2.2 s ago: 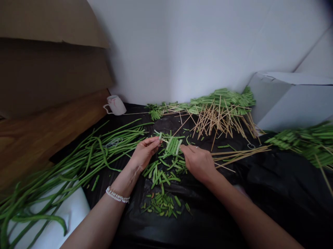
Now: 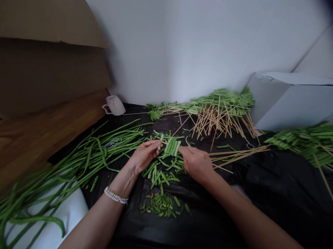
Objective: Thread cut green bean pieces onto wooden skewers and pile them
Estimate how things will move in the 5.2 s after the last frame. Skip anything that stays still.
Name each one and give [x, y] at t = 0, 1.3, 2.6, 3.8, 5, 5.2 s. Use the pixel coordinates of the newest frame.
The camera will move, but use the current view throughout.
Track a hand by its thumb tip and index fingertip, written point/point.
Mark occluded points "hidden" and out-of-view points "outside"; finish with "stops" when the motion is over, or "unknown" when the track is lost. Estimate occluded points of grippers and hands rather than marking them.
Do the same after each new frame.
wooden skewer with green bean pieces: [175, 147] [180, 142] [175, 146] stops
left hand: [162, 143]/[161, 142] [171, 153]/[173, 150] [159, 140]/[160, 138] [159, 141]/[159, 138] [162, 143]/[162, 143] [162, 143]/[162, 144]
right hand: [185, 153]/[179, 151] [189, 147]/[185, 145] [185, 151]/[180, 149] [186, 152]/[180, 149] [185, 153]/[180, 153] [185, 154]/[180, 152]

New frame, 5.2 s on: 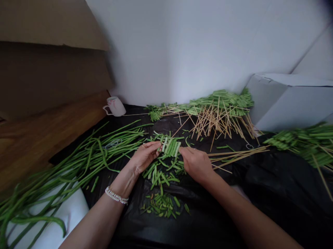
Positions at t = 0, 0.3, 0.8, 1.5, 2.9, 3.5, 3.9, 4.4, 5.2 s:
cut green bean piece: hidden hidden hidden [149, 146] [158, 142] [158, 142] [158, 142] [159, 142] [161, 142]
left hand: [162, 144]/[162, 145] [163, 145]/[163, 145] [165, 147]/[163, 145] [148, 147]/[146, 149] [159, 142]/[159, 141] [158, 141]/[158, 140] [158, 142]/[159, 141] [159, 142]/[158, 141] [162, 144]/[161, 145]

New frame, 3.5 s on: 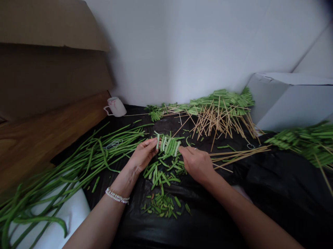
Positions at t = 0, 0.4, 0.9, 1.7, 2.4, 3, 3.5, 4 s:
wooden skewer with green bean pieces: [174, 147] [174, 147] [174, 147] [175, 146] [165, 133] [204, 109] [203, 113] [203, 113]
left hand: [159, 141]/[159, 140] [159, 142]/[159, 141] [160, 142]/[159, 141] [163, 144]/[162, 145] [150, 135]/[147, 136] [150, 134]/[154, 134] [152, 137]/[155, 135] [153, 138]/[156, 136]
right hand: [185, 154]/[179, 151] [185, 154]/[179, 151] [185, 154]/[179, 151] [186, 153]/[180, 151] [200, 140]/[195, 135] [216, 123]/[211, 127] [208, 130]/[204, 129] [213, 128]/[210, 128]

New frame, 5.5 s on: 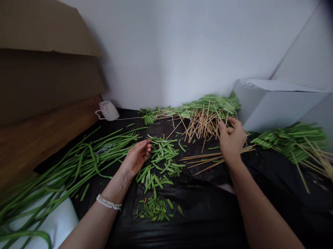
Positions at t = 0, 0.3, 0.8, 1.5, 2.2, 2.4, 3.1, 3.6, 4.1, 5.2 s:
wooden skewer: hidden hidden [197, 158] [205, 154] [214, 158] [218, 160] [218, 157] [212, 157] [209, 160] [207, 161]
left hand: [148, 143]/[150, 141] [148, 142]/[150, 140] [156, 146]/[157, 147] [159, 154]/[157, 159] [160, 162]/[166, 159] [154, 154]/[161, 153] [160, 153]/[164, 150] [160, 155]/[163, 148] [159, 151]/[163, 148] [157, 149]/[160, 146]
right hand: [220, 123]/[228, 120] [196, 141]/[196, 142] [200, 156]/[198, 158] [178, 153]/[173, 154] [184, 151]/[181, 150] [186, 155]/[183, 155] [185, 154]/[183, 155] [181, 152]/[181, 155] [178, 151]/[175, 148] [179, 154]/[170, 147]

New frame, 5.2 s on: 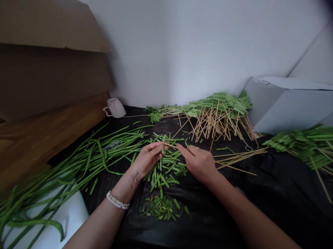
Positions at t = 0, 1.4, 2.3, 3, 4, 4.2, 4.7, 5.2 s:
cut green bean piece: [164, 144] [166, 150] [162, 143] [163, 143] [169, 147] [173, 147] stops
left hand: [164, 147]/[166, 144] [166, 153]/[170, 149] [162, 146]/[162, 141] [163, 147]/[163, 142] [168, 151]/[167, 150] [172, 153]/[171, 151] [150, 145]/[153, 144] [149, 151]/[152, 150]

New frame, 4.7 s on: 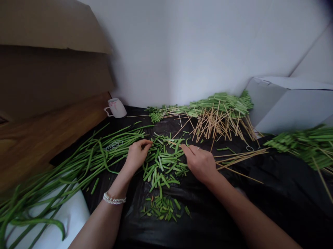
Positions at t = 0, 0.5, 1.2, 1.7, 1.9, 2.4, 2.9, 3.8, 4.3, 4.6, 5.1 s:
cut green bean piece: hidden [151, 148] [161, 144] [162, 143] [161, 143] [161, 143] [162, 143] [163, 143] [163, 144] stops
left hand: [151, 145]/[153, 144] [150, 151]/[152, 149] [162, 146]/[161, 143] [162, 146]/[162, 142] [162, 146]/[161, 142] [162, 146]/[160, 141] [161, 145]/[161, 142] [163, 146]/[162, 144] [163, 148]/[163, 147] [165, 149]/[164, 148] [168, 151]/[167, 150]
right hand: [189, 152]/[181, 145] [188, 153]/[180, 146] [186, 154]/[179, 148] [185, 155]/[178, 148] [186, 155]/[178, 148] [185, 154]/[178, 148] [186, 155]/[178, 148] [186, 155]/[178, 148] [185, 156]/[177, 150] [185, 157]/[178, 151] [180, 157]/[177, 151]

